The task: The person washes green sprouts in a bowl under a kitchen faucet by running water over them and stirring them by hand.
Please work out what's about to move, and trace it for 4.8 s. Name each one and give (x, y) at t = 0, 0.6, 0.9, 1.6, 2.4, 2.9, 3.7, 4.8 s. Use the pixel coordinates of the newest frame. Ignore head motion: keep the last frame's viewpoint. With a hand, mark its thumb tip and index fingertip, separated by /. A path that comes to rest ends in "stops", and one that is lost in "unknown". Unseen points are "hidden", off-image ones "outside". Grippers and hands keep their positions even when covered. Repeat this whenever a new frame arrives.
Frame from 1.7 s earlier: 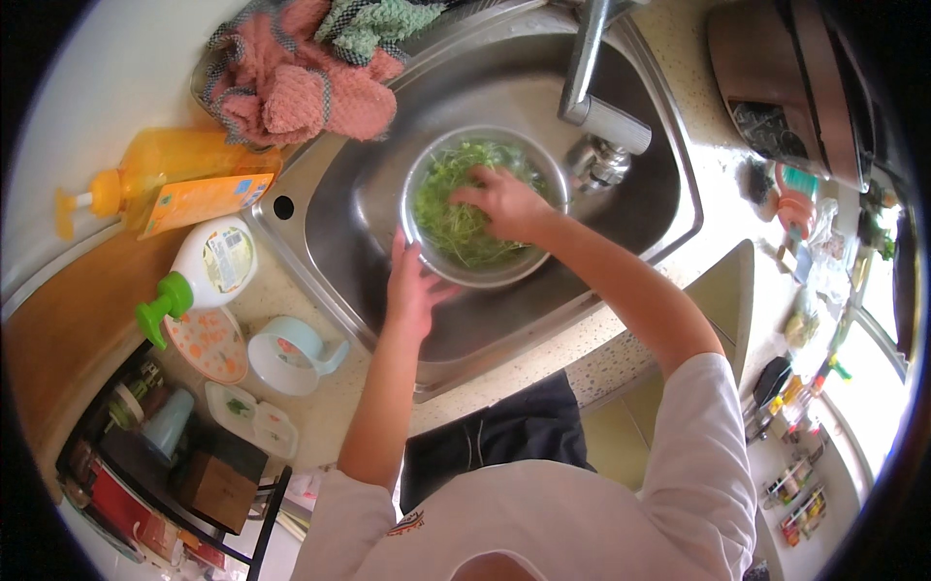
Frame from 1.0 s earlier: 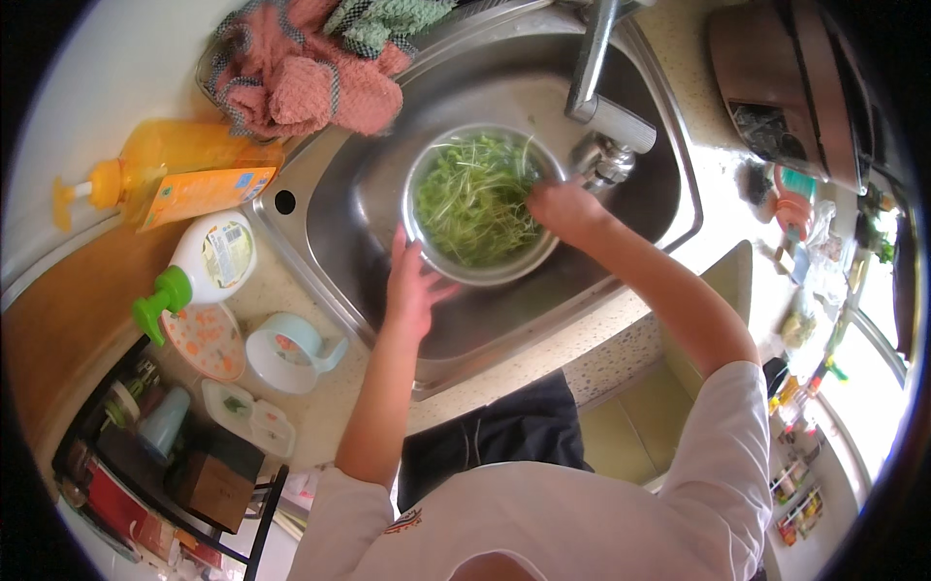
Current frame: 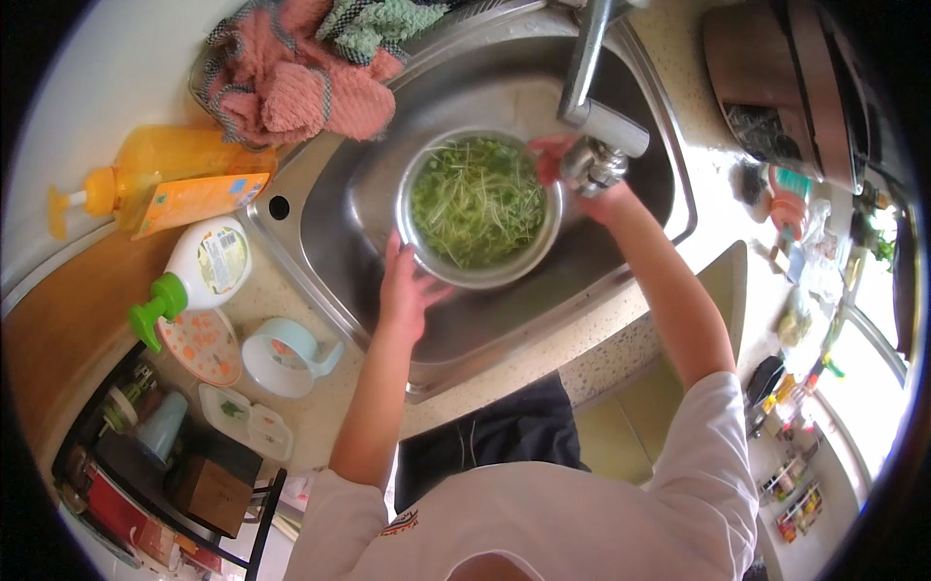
stainless steel bowl: (479, 208) (486, 206) (478, 209) (477, 208) (481, 207) (484, 203) (488, 191) (514, 160)
bunch of green sprouts: (477, 203) (485, 202) (477, 203) (475, 203) (471, 215) (473, 216) (474, 202) (511, 144)
left hand: (407, 245)/(396, 231) (415, 242)/(404, 230) (411, 248)/(400, 234) (413, 251)/(400, 239) (446, 262)/(430, 237) (451, 259)/(428, 226) (441, 205)/(422, 201) (469, 172)/(443, 164)
right hand: (551, 150)/(531, 149) (538, 120)/(541, 122) (533, 131)/(534, 132) (535, 177)/(534, 156) (468, 224)/(454, 158) (466, 217)/(450, 161) (465, 184)/(455, 150) (503, 138)/(490, 127)

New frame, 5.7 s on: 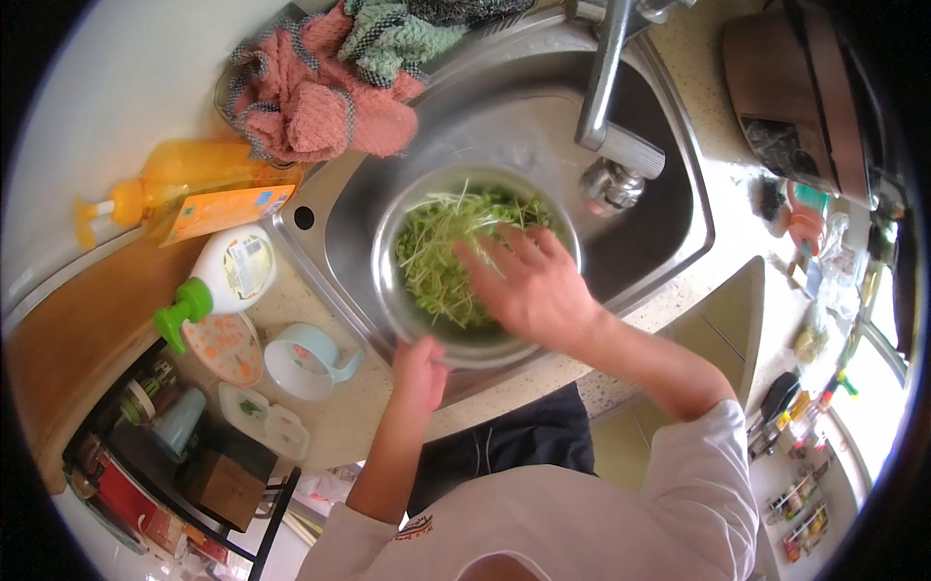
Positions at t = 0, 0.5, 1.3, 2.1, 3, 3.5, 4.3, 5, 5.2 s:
stainless steel bowl: (477, 264) (444, 336) (436, 358) (442, 332) (438, 333) (443, 323) (515, 231) stops
bunch of green sprouts: (463, 257) (443, 326) (435, 348) (438, 321) (434, 321) (438, 313) (504, 220) (509, 213) (506, 211)
left hand: (433, 340)/(422, 311) (407, 425)/(395, 390) (403, 445)/(397, 427) (406, 429)/(383, 386) (404, 426)/(381, 384) (410, 414)/(387, 376) (468, 286)/(456, 256) (459, 265)/(441, 235) (422, 249)/(408, 223)
right hand: (489, 294)/(467, 243) (567, 231)/(562, 228) (573, 130)/(549, 132) (585, 116)/(567, 107) (575, 61)/(563, 36) (525, 206)/(515, 184) (559, 230)/(552, 198) (548, 239)/(518, 224) (556, 249)/(536, 215)

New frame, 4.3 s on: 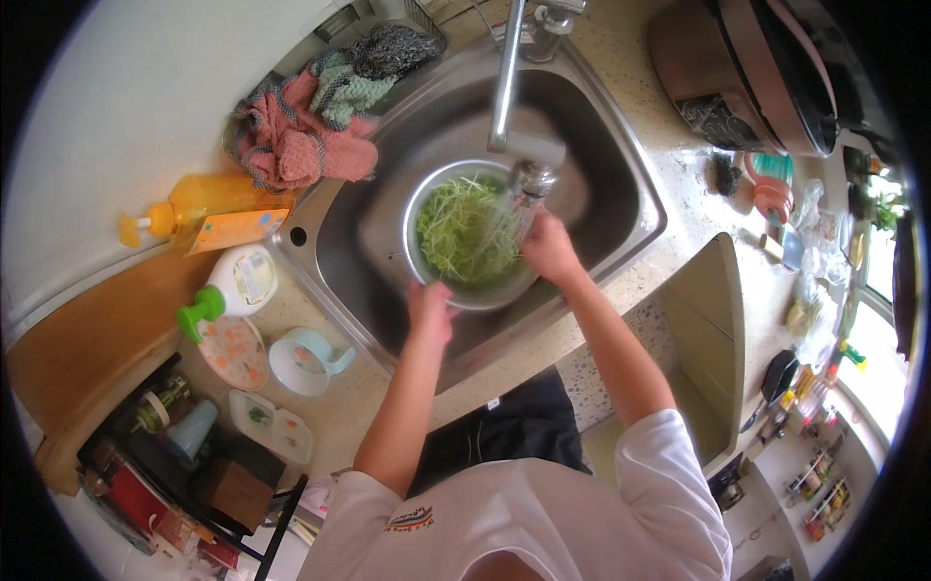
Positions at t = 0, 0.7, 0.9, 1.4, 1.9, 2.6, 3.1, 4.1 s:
left hand: (445, 291)/(433, 266) (437, 274)/(420, 249) (403, 263)/(389, 241) (398, 258)/(400, 256) (446, 246)/(435, 227) (459, 244)/(440, 206) (481, 238)/(468, 201) (486, 267)/(450, 228)
right hand: (517, 232)/(509, 204) (513, 243)/(484, 231) (519, 250)/(496, 221) (509, 240)/(504, 200) (489, 238)/(474, 208) (501, 244)/(490, 197) (491, 220)/(486, 195) (523, 236)/(478, 209)

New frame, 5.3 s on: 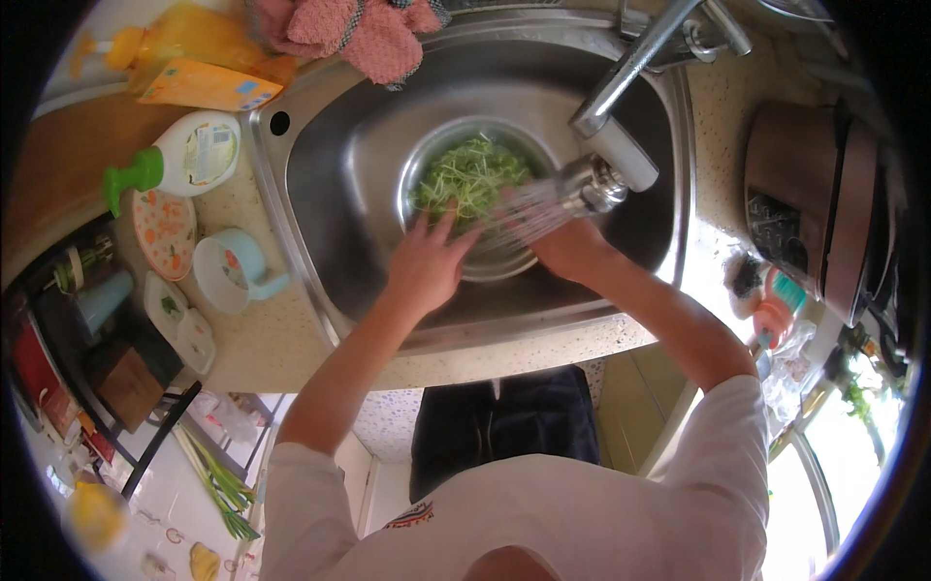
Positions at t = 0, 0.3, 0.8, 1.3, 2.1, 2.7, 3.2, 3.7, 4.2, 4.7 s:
left hand: (452, 259)/(477, 224) (461, 224)/(461, 173) (478, 210)/(449, 170) (462, 250)/(465, 200) (440, 227)/(435, 198) (429, 231)/(421, 198) (434, 241)/(433, 205) (435, 238)/(432, 205) (433, 241)/(430, 207) (412, 236)/(402, 205)
right hand: (533, 237)/(500, 208) (511, 195)/(492, 164) (498, 183)/(494, 157) (497, 209)/(465, 188) (488, 230)/(453, 217) (483, 233)/(452, 216) (490, 230)/(451, 181) (476, 251)/(447, 199) (499, 203)/(484, 161) (569, 168)/(569, 120)

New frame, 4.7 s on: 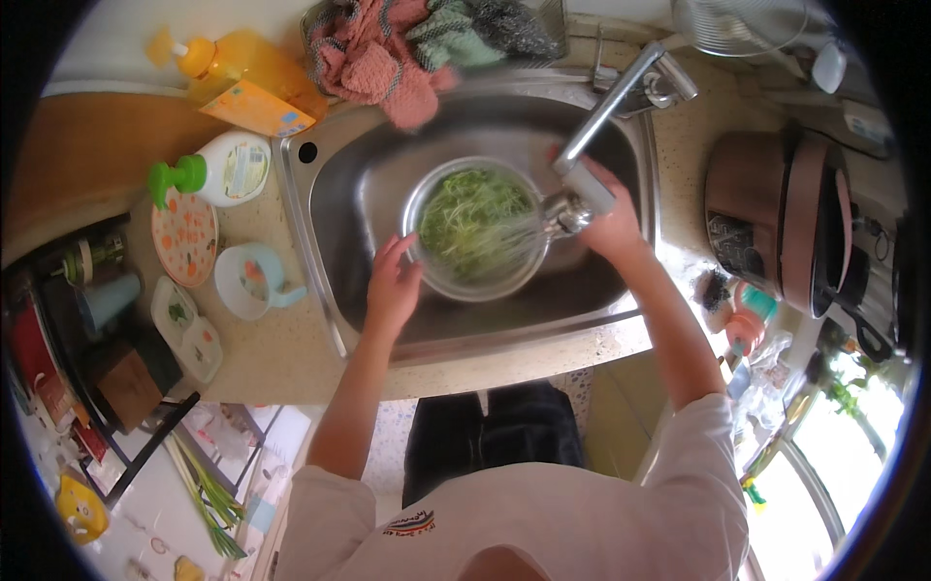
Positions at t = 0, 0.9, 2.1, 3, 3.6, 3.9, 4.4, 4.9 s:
stainless steel bowl: (474, 229) (474, 229) (451, 266) (315, 384) (266, 372) (271, 365) stops
bunch of green sprouts: (474, 222) (474, 222) (451, 255) (328, 366) (279, 356) (288, 347) (279, 352) (273, 350)
left hand: (415, 262)/(408, 233) (416, 259)/(401, 237) (377, 299)/(365, 280) (286, 409)/(278, 393) (253, 392)/(248, 376) (256, 386)/(252, 371) (225, 355)/(225, 347) (213, 352)/(206, 341)
right hand: (553, 202)/(553, 162) (593, 130)/(592, 69) (539, 258)/(536, 242) (393, 363)/(388, 346) (326, 353)/(321, 322) (285, 362)/(258, 330) (300, 367)/(287, 330) (293, 389)/(257, 371)

